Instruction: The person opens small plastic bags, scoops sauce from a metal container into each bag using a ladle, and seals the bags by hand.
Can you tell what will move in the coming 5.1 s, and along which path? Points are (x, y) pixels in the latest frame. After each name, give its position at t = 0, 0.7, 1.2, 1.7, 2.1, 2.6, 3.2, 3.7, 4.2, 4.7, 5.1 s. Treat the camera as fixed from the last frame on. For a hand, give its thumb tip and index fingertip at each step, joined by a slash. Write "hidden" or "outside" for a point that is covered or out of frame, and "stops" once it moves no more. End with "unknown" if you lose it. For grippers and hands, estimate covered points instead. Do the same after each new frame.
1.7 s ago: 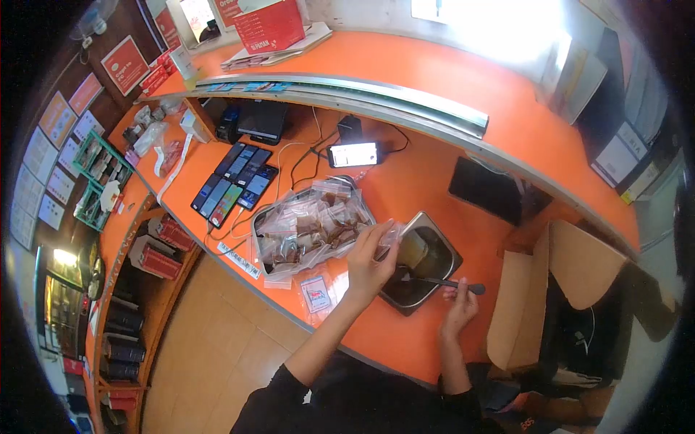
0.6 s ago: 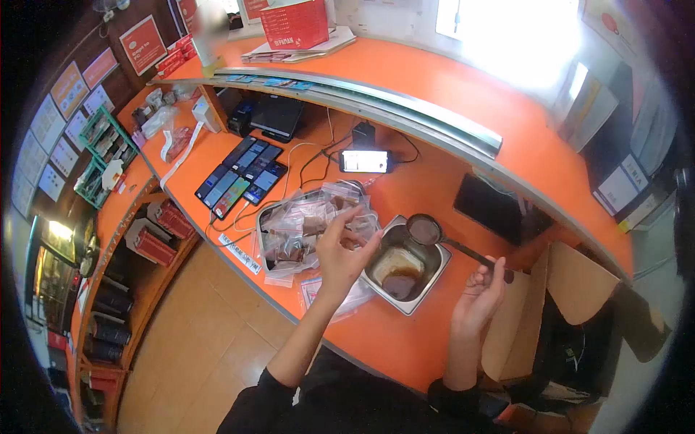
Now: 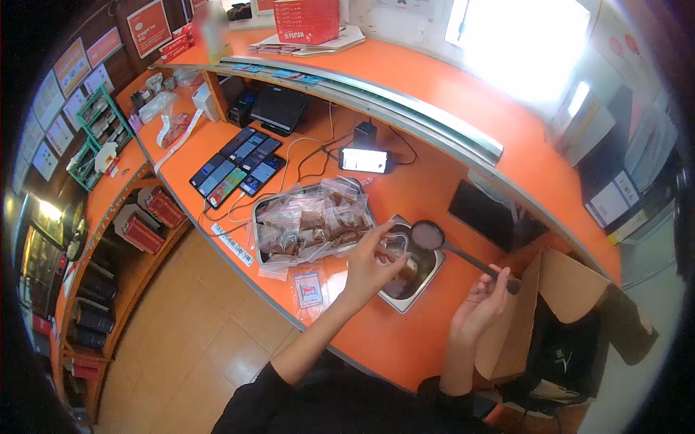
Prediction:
black ladle: (460, 253) (471, 252) (448, 275) (471, 249) (456, 256) (428, 264) stops
small clear zip bag: (391, 248) (407, 246) (406, 248) (408, 251) (388, 248) (396, 257) (399, 278) (377, 285) (279, 229) (286, 234) (286, 234)
small clear zip bag: hidden hidden hidden hidden hidden hidden hidden hidden hidden (323, 300) (338, 306)
left hand: (406, 257)/(393, 222) (419, 259)/(405, 218) (420, 261)/(406, 220) (421, 262)/(409, 223) (398, 254)/(385, 220) (410, 262)/(394, 247) (384, 266)/(383, 264) (361, 276)/(360, 278) (277, 228)/(272, 216) (316, 286)/(332, 293) (332, 300)/(336, 299)
right hand: (512, 272)/(496, 269) (528, 280)/(508, 269) (486, 308)/(478, 290) (528, 274)/(510, 265) (501, 276)/(484, 270) (443, 277)/(456, 265) (414, 272)/(415, 271) (368, 277)/(372, 276) (339, 300)/(341, 295) (334, 306)/(333, 300) (348, 307)/(346, 299)

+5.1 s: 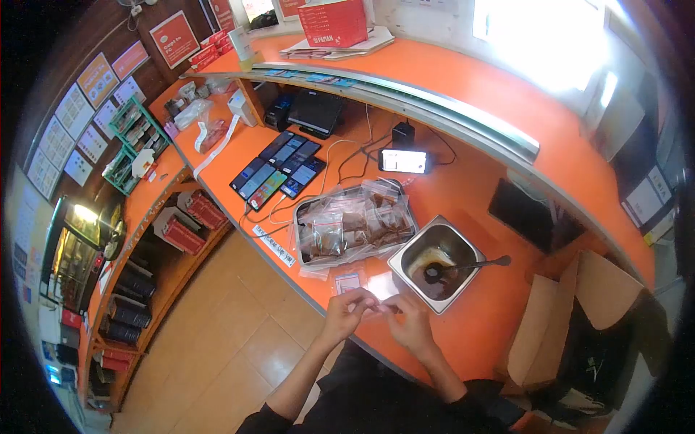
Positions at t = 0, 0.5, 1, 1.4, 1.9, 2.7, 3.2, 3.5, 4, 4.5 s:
black ladle: (467, 267) (467, 267) (467, 267) (467, 267) (467, 267) (462, 283) (457, 290) (446, 312) (471, 292) (466, 303)
square metal sauce container: (437, 264) (437, 264) (437, 264) (437, 264) (437, 264) (437, 264) (450, 276) stops
small clear zip bag: (377, 307) (390, 314) (384, 297) (398, 300) (398, 287) (418, 226) (431, 242) (434, 243) (434, 247) (433, 251)
left hand: (371, 301)/(375, 300) (390, 317)/(388, 312) (377, 306)/(369, 280) (394, 310)/(392, 269) (406, 294)/(401, 266) (427, 230)/(420, 206) (438, 246)/(436, 221) (439, 249)/(438, 224) (444, 252)/(442, 228) (442, 257)/(436, 231)
right hand: (387, 308)/(385, 300) (390, 316)/(392, 312) (402, 300)/(407, 299) (424, 306)/(423, 303) (458, 293)/(462, 293) (462, 289)/(461, 282) (451, 310)/(455, 299) (449, 325)/(451, 316) (470, 304)/(470, 299) (496, 309)/(481, 306)

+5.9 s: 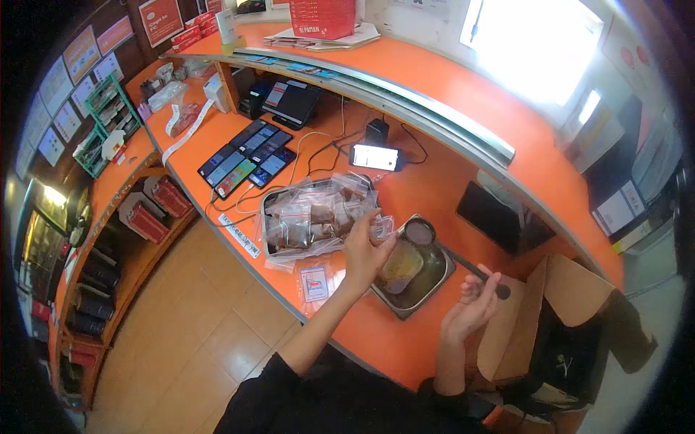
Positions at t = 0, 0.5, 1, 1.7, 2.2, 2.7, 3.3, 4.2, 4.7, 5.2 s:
black ladle: (454, 257) (441, 248) (412, 270) (433, 276) (424, 259) stops
small clear zip bag: (381, 229) (389, 232) (386, 235) (372, 222) (366, 218) (366, 246) (341, 256) hidden hidden hidden
small clear zip bag: hidden hidden hidden hidden hidden hidden hidden (342, 285) (336, 306) (354, 308)
left hand: (392, 235)/(376, 212) (401, 235)/(386, 209) (402, 236)/(388, 209) (381, 226)/(370, 205) (389, 221)/(372, 213) (356, 240)/(351, 235) (332, 245)/(330, 245) (322, 280)/(331, 291) (328, 293)/(332, 293) (354, 314)/(350, 309)
right hand: (499, 276)/(481, 267) (481, 270)/(462, 257) (413, 298)/(418, 283) (464, 273)/(447, 273) (408, 266)/(423, 248) (381, 243)/(386, 240) (349, 252)/(356, 247) (343, 293)/(341, 287) (343, 304)/(345, 300) (356, 311)/(360, 310)

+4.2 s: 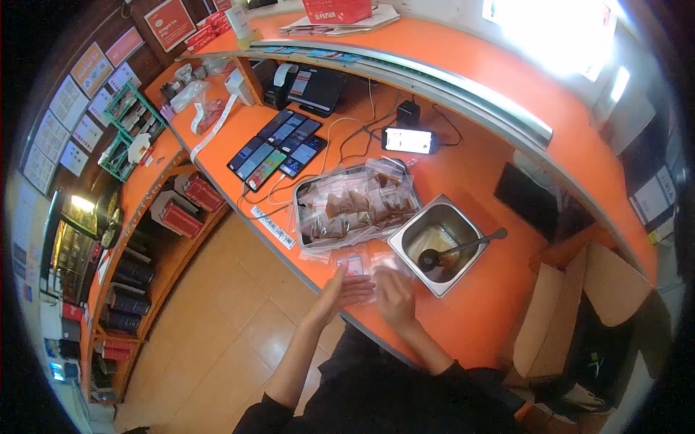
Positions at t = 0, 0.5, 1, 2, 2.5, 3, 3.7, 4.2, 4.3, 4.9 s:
black ladle: (460, 247) (460, 247) (460, 247) (460, 247) (460, 247) (461, 246) (427, 286) (449, 288) (464, 272) (447, 298)
square metal sauce container: (439, 245) (439, 245) (439, 245) (439, 245) (439, 245) (439, 245) (446, 259) stops
small clear zip bag: (379, 276) (372, 297) (390, 300) (408, 291) (416, 274) (412, 203) (425, 226) (425, 230) stops
left hand: (358, 271)/(368, 281) (364, 284)/(368, 285) (391, 306)/(386, 301) (413, 305)/(418, 269) (414, 281)/(418, 252) (424, 204)/(412, 188) (433, 228)/(430, 210) (432, 233)/(430, 215) stops
right hand: (380, 284)/(378, 277) (380, 296)/(381, 291) (392, 303)/(396, 302) (417, 284)/(418, 282) (438, 273)/(443, 268) (477, 234)/(481, 238) (433, 307)/(437, 296) (453, 303)/(456, 296) (466, 293)/(469, 286) (459, 307)/(456, 303)

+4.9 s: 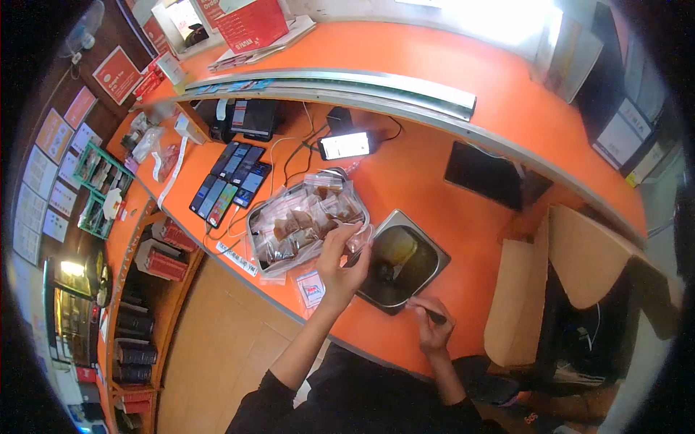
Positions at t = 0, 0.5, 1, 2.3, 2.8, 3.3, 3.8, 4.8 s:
black ladle: (406, 296) (415, 281) (419, 271) (406, 263) (426, 240) (420, 240) (381, 232) (418, 263)
square metal sauce container: (397, 260) (398, 263) (405, 260) (387, 243) (382, 250) (378, 253) (365, 261) (378, 252)
small clear zip bag: (358, 240) (361, 242) (371, 240) (353, 226) (337, 218) (334, 224) stops
left hand: (366, 243)/(358, 224) (368, 246)/(360, 227) (377, 244)/(370, 225) (364, 227)/(354, 211) (352, 220)/(330, 202) (348, 227)/(330, 214) (351, 225)/(329, 207) (348, 228)/(329, 207)
right hand: (415, 305)/(412, 301) (434, 285)/(424, 283) (418, 289)/(418, 276) (431, 266)/(424, 268) (471, 253)/(453, 252) (467, 251)/(448, 249) (407, 245)/(393, 235) (455, 272)/(437, 266)

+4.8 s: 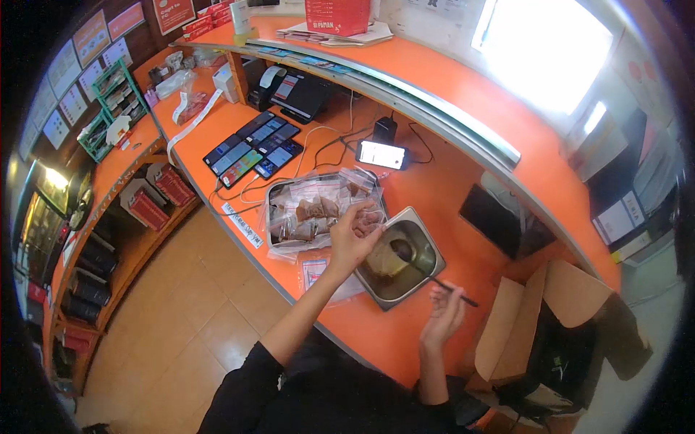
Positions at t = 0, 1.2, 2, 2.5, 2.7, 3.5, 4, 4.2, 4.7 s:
black ladle: (431, 277) (415, 281) (423, 285) (419, 277) (418, 274) (433, 292) (435, 274) (431, 295) (433, 288)
square metal sauce container: (396, 258) (400, 264) (406, 260) (409, 259) (413, 261) (412, 268) (418, 273) (412, 271) (413, 271)
small clear zip bag: (368, 221) (372, 230) (379, 225) (386, 223) (387, 223) (383, 235) (389, 240) (385, 238) (381, 237)
left hand: (383, 228)/(371, 203) (386, 236)/(378, 214) (389, 228)/(383, 209) (396, 226)/(391, 208) (396, 230)/(392, 211) (393, 239)/(389, 219) (397, 243)/(396, 224) (394, 241)/(392, 222) (392, 239)/(391, 221)
right hand: (466, 291)/(450, 282) (429, 279)/(418, 279) (440, 286)/(429, 283) (416, 293)/(422, 282) (413, 294)/(419, 282) (438, 300)/(435, 296) (443, 288)/(438, 283) (442, 298)/(437, 294) (446, 295)/(437, 290)

